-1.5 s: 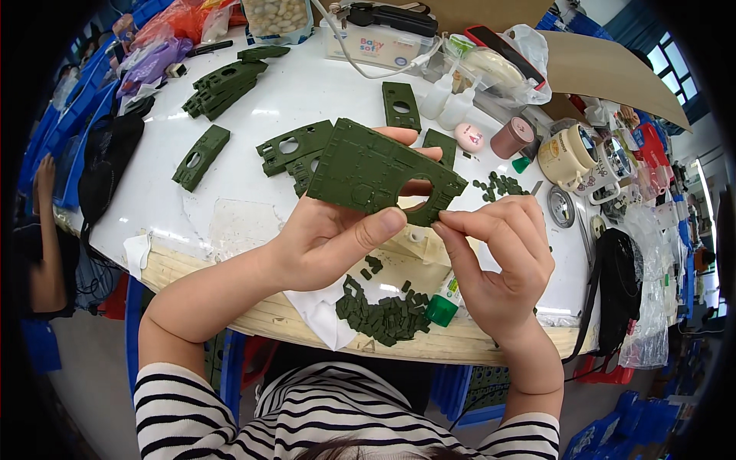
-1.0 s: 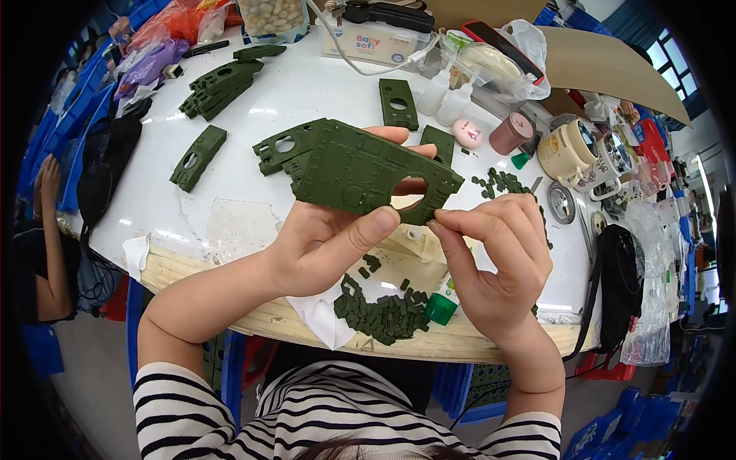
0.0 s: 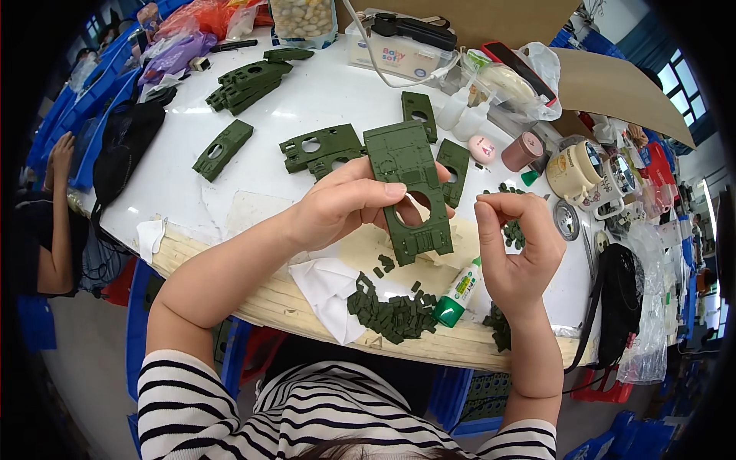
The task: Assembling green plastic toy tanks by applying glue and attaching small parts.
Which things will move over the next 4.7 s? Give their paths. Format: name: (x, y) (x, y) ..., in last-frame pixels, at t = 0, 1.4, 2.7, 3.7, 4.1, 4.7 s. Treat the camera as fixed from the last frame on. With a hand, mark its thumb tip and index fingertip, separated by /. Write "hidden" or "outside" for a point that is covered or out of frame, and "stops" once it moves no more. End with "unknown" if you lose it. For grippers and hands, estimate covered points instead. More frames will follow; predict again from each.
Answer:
green toy tank hull: (408, 190) (259, 133) (268, 136) stops
green toy tank hull: (321, 145) (321, 145) (319, 146) (435, 191) (439, 187) (439, 202)
left hand: (409, 189)/(443, 173) (271, 119)/(265, 111) (293, 167)/(311, 118) (360, 216)/(402, 162) (378, 217)/(421, 161) (393, 235)/(437, 167)
right hand: (480, 206)/(486, 208) (483, 202)/(486, 206) (499, 192)/(504, 194) (506, 204)/(513, 205) (519, 197)/(524, 196) (528, 190)/(532, 185)

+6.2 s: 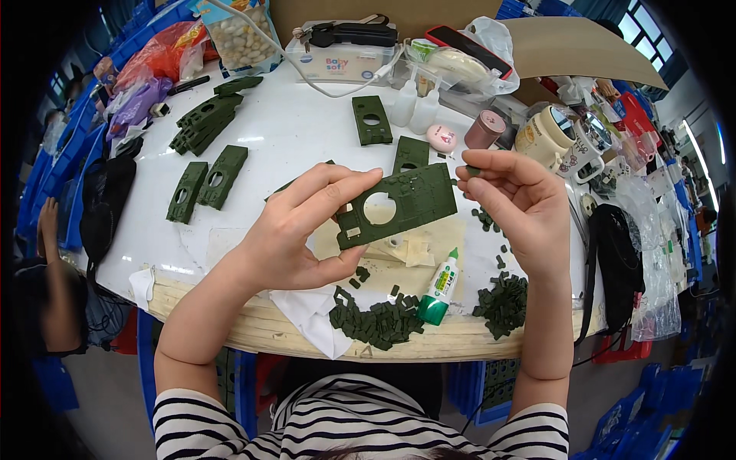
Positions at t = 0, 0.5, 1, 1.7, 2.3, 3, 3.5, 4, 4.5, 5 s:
green toy tank hull: (396, 205) (398, 212) (400, 214) (401, 218) (402, 219) (401, 223) (400, 223) (400, 214) (408, 247) (332, 145)
small green hatch piece: (471, 171) (453, 192) (440, 197) (429, 199) hidden hidden hidden hidden hidden hidden
left hand: (351, 249)/(375, 177) (359, 250)/(385, 181) (360, 253)/(385, 185) (361, 258)/(390, 190) (361, 258)/(392, 192) (364, 262)/(388, 197) (361, 259)/(385, 196) (358, 251)/(379, 187) (387, 282)/(407, 227) (323, 162)/(335, 139)
right hand: (476, 182)/(469, 154) (460, 201)/(456, 181) (448, 208)/(450, 198) (436, 209)/(441, 206) (435, 209)/(444, 206) (433, 210)/(449, 207) (439, 204)/(454, 203) (455, 193)/(460, 174) (446, 211)/(452, 174) (403, 311)/(386, 301)

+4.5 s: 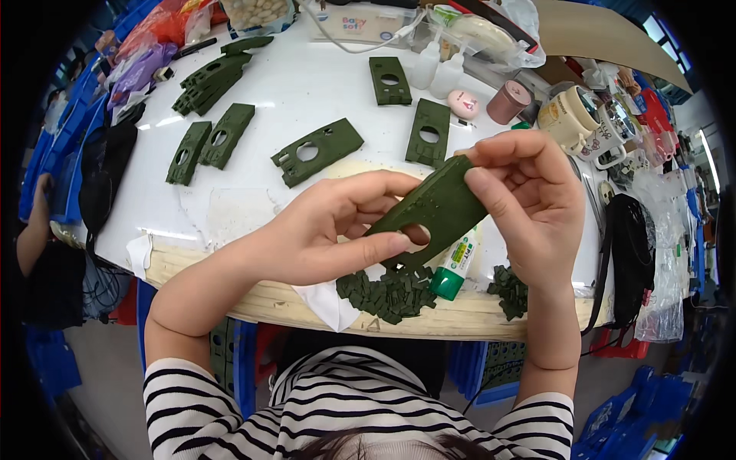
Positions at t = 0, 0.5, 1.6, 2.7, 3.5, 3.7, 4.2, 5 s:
green toy tank hull: (431, 213) (351, 96) (353, 106) (386, 133) (386, 135) (387, 136) (398, 192) (360, 127)
left hand: (405, 250)/(429, 191) (340, 112)/(354, 92) (336, 117)/(349, 100) (368, 148)/(385, 132) (368, 146)/(386, 134) (366, 146)/(388, 134) (381, 178)/(407, 165) (335, 129)/(363, 85)
right hand: (476, 176)/(485, 136) (417, 284)/(399, 272) (403, 266)/(384, 250) (440, 194)/(426, 177) (440, 192)/(427, 174) (444, 188)/(432, 169) (459, 194)/(455, 177) (491, 164)/(487, 149)

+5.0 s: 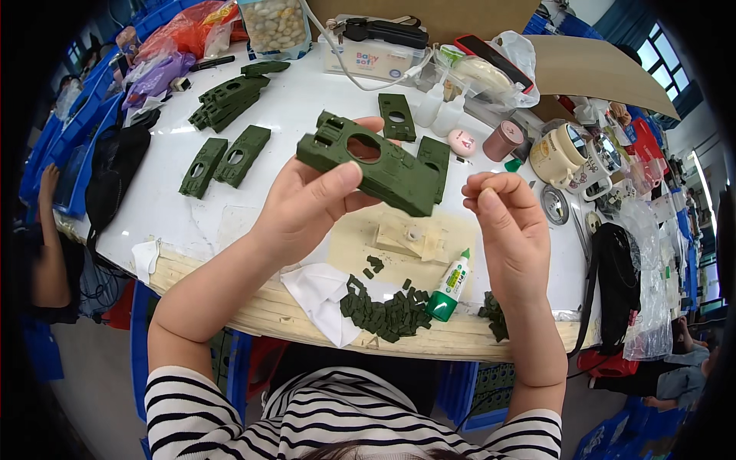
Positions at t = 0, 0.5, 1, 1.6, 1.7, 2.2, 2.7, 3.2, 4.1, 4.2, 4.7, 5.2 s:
green toy tank hull: (374, 163) (415, 234) (419, 244) (420, 246) (421, 247) (420, 249) (420, 250) (419, 250) (418, 250) (419, 250) (421, 264) (409, 269)
small green rectangular plastic piece: hidden (459, 214) (440, 233) (432, 233) (429, 232) hidden hidden hidden hidden hidden hidden hidden
left hand: (355, 165)/(376, 124) (400, 228)/(422, 196) (409, 251)/(425, 199) (413, 259)/(427, 204) stops
right hand: (482, 198)/(480, 186) (462, 224)/(461, 207) (444, 245)/(448, 231) (437, 246)/(443, 233) (435, 246)/(441, 233) (431, 243)/(437, 234) (429, 243)/(436, 234) (428, 241)/(435, 234) (430, 239)/(441, 235) (430, 238)/(444, 234) (466, 209)/(463, 194) (446, 295)/(435, 194)

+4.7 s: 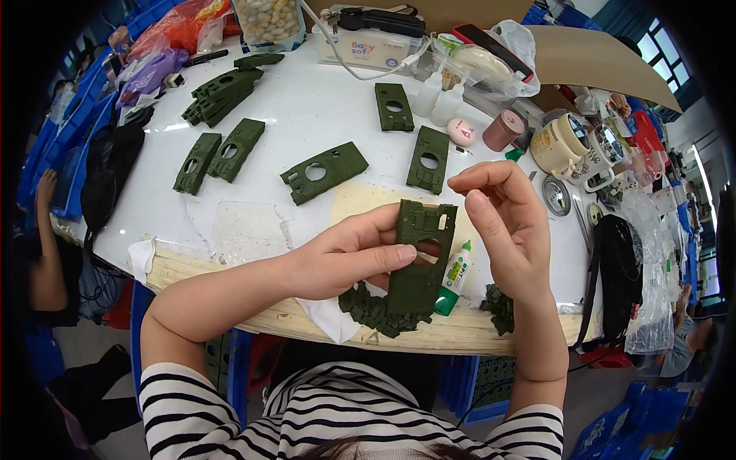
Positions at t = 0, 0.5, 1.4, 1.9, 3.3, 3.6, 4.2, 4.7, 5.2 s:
green toy tank hull: (421, 258) (408, 263) (392, 201) (370, 159) (380, 167) (382, 169) (388, 182) (390, 187) (389, 187)
small green plastic cover piece: hidden hidden hidden hidden (455, 210) (451, 210) (428, 231) (419, 238) hidden
left hand: (411, 248)/(433, 217) (404, 247)/(430, 233) (398, 244)/(403, 159) (341, 149)/(392, 141) (370, 180)/(397, 160) (374, 189)/(399, 161) (392, 215)/(389, 149) (394, 224)/(391, 156) (395, 231)/(394, 156)
right hand: (468, 200)/(464, 185) (447, 291)/(435, 184) (407, 258)/(453, 188) (512, 272)/(517, 269) (463, 216)/(453, 204) (457, 216)/(448, 204) (438, 244)/(442, 233) (431, 250)/(436, 242) unknown

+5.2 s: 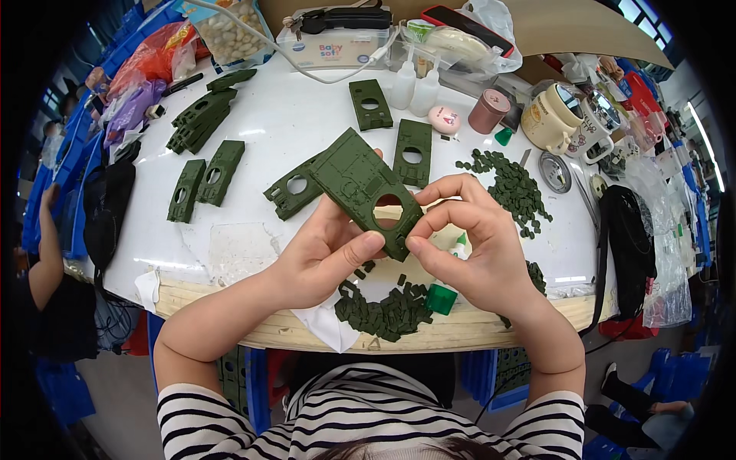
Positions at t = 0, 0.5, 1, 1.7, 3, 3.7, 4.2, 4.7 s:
green toy tank hull: (367, 192) (367, 191) (366, 192) (367, 193) (354, 195) (370, 181) (386, 196) (387, 198)

